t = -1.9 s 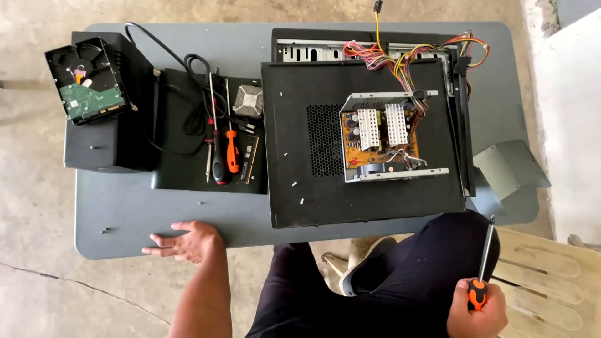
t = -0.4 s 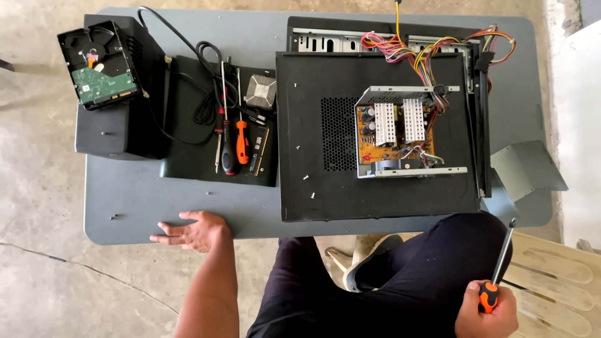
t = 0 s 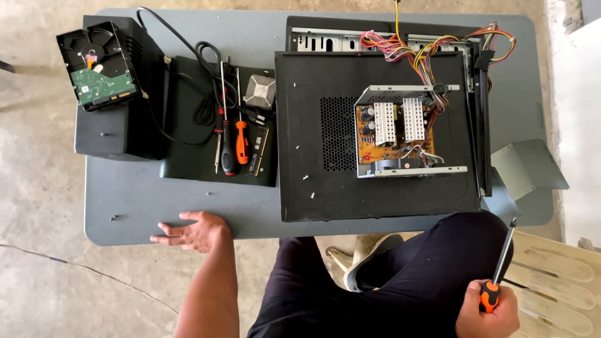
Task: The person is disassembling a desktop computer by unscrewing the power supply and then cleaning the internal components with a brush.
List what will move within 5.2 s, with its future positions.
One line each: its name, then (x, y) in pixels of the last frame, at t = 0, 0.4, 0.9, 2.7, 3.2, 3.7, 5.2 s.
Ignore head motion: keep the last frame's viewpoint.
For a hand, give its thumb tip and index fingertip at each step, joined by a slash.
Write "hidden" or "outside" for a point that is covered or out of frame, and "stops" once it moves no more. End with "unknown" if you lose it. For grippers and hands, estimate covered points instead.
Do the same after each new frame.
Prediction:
long screwdriver with orange and black handle: (497, 277) (494, 273) (494, 271) hidden (379, 294) (374, 289) (378, 258)
left hand: (179, 217)/(158, 228) (177, 214)/(156, 227) (210, 197)/(205, 186) (367, 224)/(372, 227) (371, 221)/(368, 219) (369, 208)/(365, 210) (384, 180)/(403, 154)

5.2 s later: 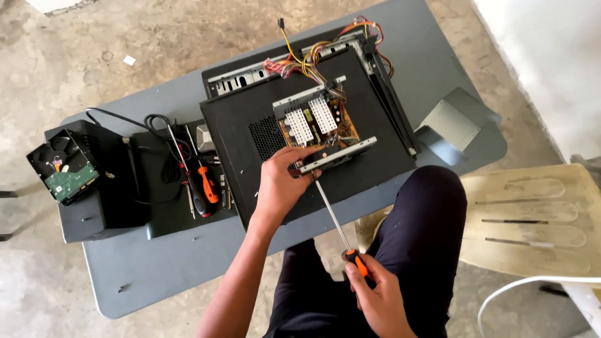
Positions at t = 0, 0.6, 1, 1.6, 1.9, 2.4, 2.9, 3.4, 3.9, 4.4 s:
long screwdriver with orange and black handle: (345, 240) (343, 240) (343, 239) (343, 241) (343, 240) (344, 239) (344, 240) (345, 241) (347, 242) (351, 256)
left hand: (317, 173)/(321, 147) (319, 173)/(315, 152) (318, 173)/(314, 152) (320, 173)/(315, 153) (319, 174)/(316, 150) (320, 172)/(317, 151) (321, 173)/(317, 152) (322, 173)/(318, 150) (322, 173)/(318, 151) (299, 189)/(317, 181)
right hand: (350, 266)/(341, 260) (347, 264)/(337, 263) (347, 263)/(337, 261) (348, 265)/(339, 267) (347, 264)/(339, 264) (348, 264)/(339, 264) (347, 264)/(339, 271) (350, 265)/(338, 264) (351, 265)/(344, 273) (357, 280)/(343, 279)

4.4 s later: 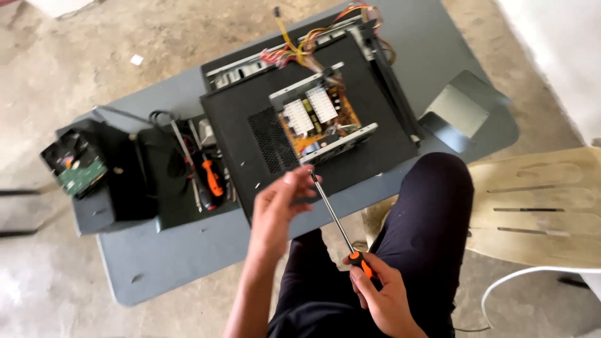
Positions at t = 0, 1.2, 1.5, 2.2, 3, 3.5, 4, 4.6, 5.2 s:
long screwdriver with orange and black handle: (348, 244) (344, 242) (348, 235) stops
left hand: (292, 177)/(312, 169) (316, 179)/(325, 179) (292, 154)/(296, 143) (312, 136)/(322, 139) (316, 138)/(319, 142) (315, 138)/(318, 142) (313, 139)/(317, 144) stops
right hand: (355, 267)/(341, 267) (351, 263)/(340, 271) (352, 254)/(344, 268) (349, 248)/(338, 256) (348, 248)/(337, 254) (349, 252)/(353, 259) (355, 244)/(341, 249) (363, 235)/(341, 257) (352, 246)/(353, 256)

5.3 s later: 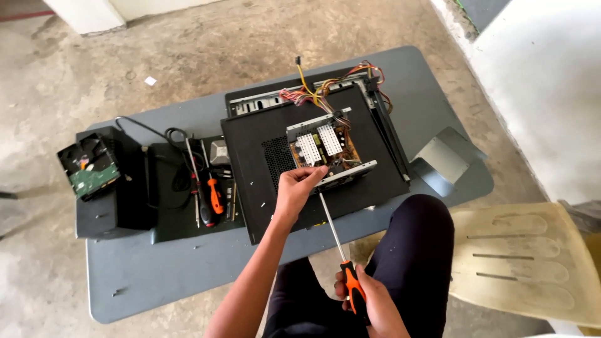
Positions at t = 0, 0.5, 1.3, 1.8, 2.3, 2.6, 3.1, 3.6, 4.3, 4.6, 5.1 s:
long screwdriver with orange and black handle: (343, 256) (341, 256) (345, 257) (359, 248) (360, 251) (343, 260) (337, 269) (342, 265) stops
left hand: (325, 170)/(327, 176) (324, 171)/(326, 174) (327, 168)/(332, 173) (332, 167)/(335, 169) (332, 168)/(339, 170) (329, 174)/(336, 177) (324, 182)/(333, 181) (324, 179)/(331, 180) (314, 171)/(321, 171) stops
right hand: (358, 265)/(334, 278) (356, 265)/(332, 281) (350, 272)/(340, 280) (365, 260)/(364, 274) (370, 261)/(361, 267) (341, 277)/(348, 273) (330, 289)/(342, 288) (342, 281)/(346, 279) (345, 278)/(344, 275) (343, 279)/(345, 274) (339, 280)/(346, 273)

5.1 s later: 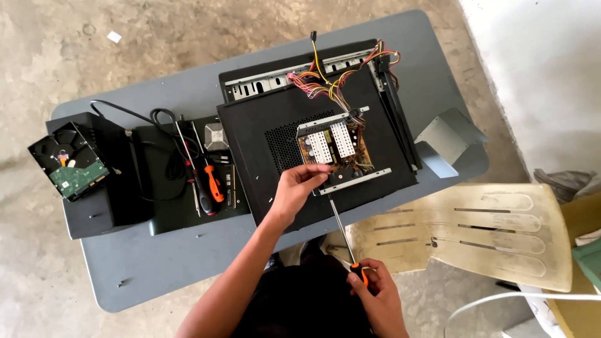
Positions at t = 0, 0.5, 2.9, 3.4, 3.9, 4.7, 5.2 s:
left hand: (326, 175)/(330, 169) (328, 175)/(333, 172) (325, 168)/(329, 169) (325, 166)/(329, 168) (326, 162)/(332, 163) (326, 173)/(330, 170) (326, 171)/(330, 168)

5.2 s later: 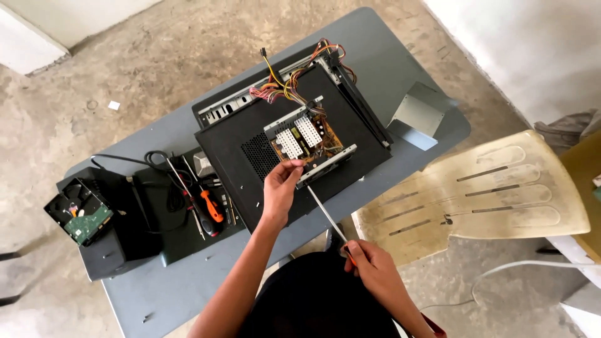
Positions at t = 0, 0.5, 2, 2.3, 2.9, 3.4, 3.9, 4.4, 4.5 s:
right hand: (351, 240)/(342, 260) (349, 241)/(337, 256) (355, 243)/(345, 257) (355, 243)/(342, 259) (340, 252)/(349, 251) (345, 248)/(343, 250) (353, 245)/(337, 261) (350, 253)/(347, 247) (348, 255)/(348, 246)

